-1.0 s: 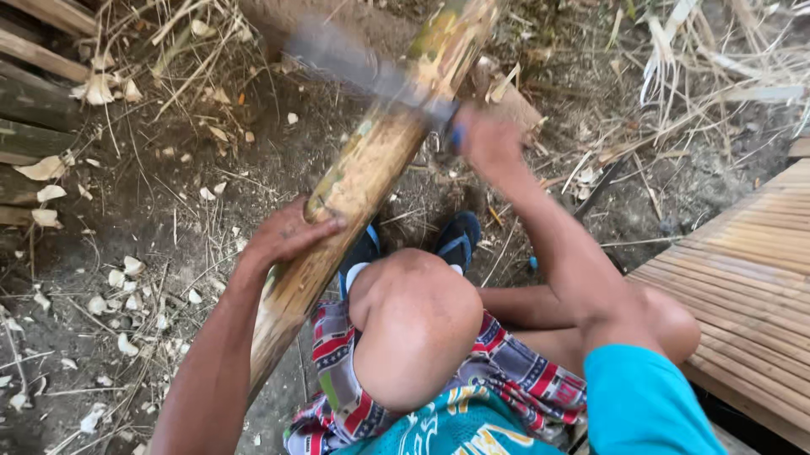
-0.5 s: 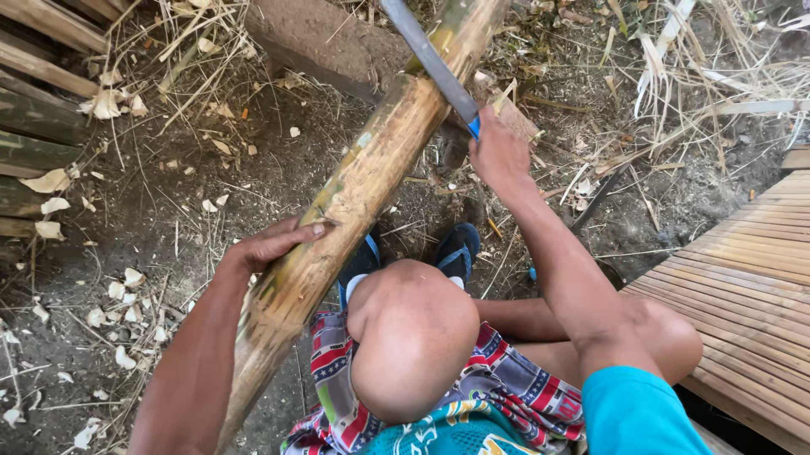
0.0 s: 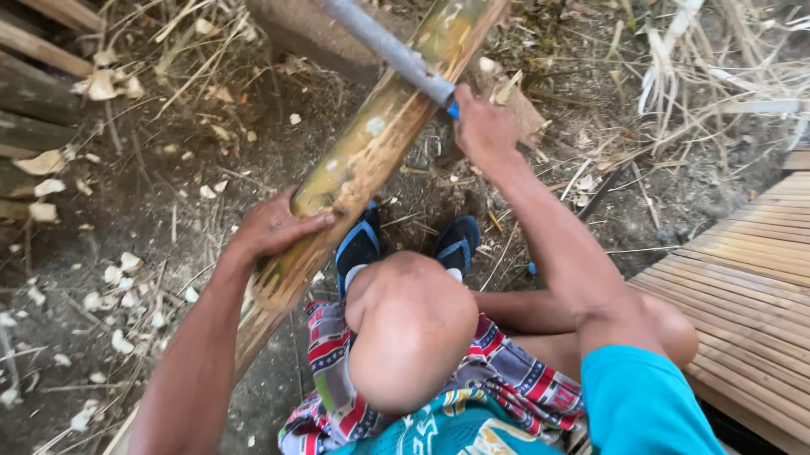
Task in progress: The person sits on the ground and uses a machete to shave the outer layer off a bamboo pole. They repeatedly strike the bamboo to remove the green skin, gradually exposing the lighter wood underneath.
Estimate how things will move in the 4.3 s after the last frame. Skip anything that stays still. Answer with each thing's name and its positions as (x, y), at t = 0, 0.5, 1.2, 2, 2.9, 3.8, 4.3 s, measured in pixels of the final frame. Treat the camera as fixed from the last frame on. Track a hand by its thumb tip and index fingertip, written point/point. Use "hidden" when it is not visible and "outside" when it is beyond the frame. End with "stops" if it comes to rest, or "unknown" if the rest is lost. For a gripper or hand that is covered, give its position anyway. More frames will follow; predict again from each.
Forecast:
machete with blue handle: (402, 58) (472, 39) (342, 172) (389, 91) (420, 53) (414, 58) (394, 65)
long bamboo pole: (332, 196) (334, 206) (342, 204) (343, 204) (347, 187) (340, 161) (317, 199)
left hand: (329, 224)/(299, 191) (344, 233)/(302, 184) (350, 237)/(307, 185) (358, 241)/(309, 176) (361, 223)/(319, 152) (398, 152)/(358, 75) (334, 235)/(288, 162)
right hand: (455, 121)/(456, 106) (499, 98)/(504, 84) (423, 162)/(429, 160) (465, 129)/(463, 123) (483, 111)/(483, 105) (469, 117)/(474, 100) (455, 120)/(461, 102)

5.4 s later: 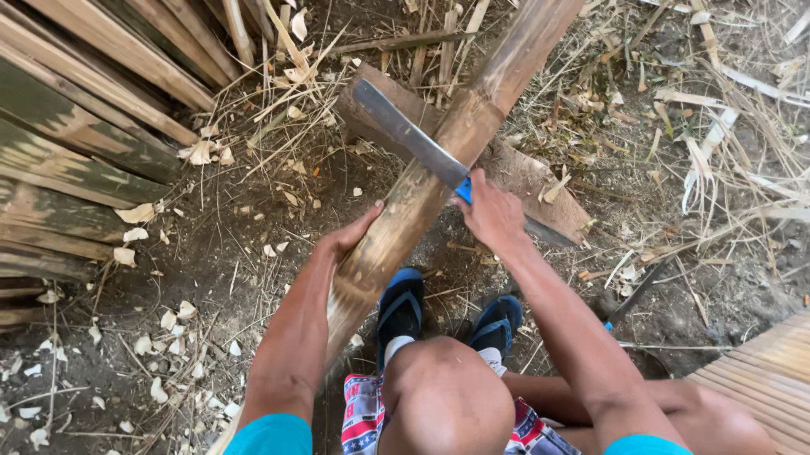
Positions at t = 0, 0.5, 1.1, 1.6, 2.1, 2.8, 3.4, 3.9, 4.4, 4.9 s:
machete with blue handle: (421, 145) (444, 153) (415, 177) (374, 245) (423, 156) (497, 123) (390, 208) (459, 154) (425, 138) (419, 150)
long bamboo pole: (395, 227) (394, 247) (377, 269) (382, 270) (374, 271) (379, 271) (382, 262) (372, 262) (366, 261) (365, 265)
left hand: (376, 207)/(384, 233) (361, 235)/(371, 256) (390, 284)/(353, 245) (393, 293)/(350, 246) (392, 292)/(350, 252) (397, 296)/(352, 250) (393, 297)/(351, 250) (385, 294)/(340, 246) (380, 291)/(332, 250) (383, 286)/(336, 248)
right hand: (453, 197)/(478, 183) (474, 215)/(499, 201) (453, 233)/(470, 209) (445, 255)/(447, 237) (478, 209)/(487, 196) (526, 176)/(534, 173) (466, 239)/(462, 229) (490, 213)/(506, 197) (479, 187)/(485, 182) (468, 204)/(473, 189)

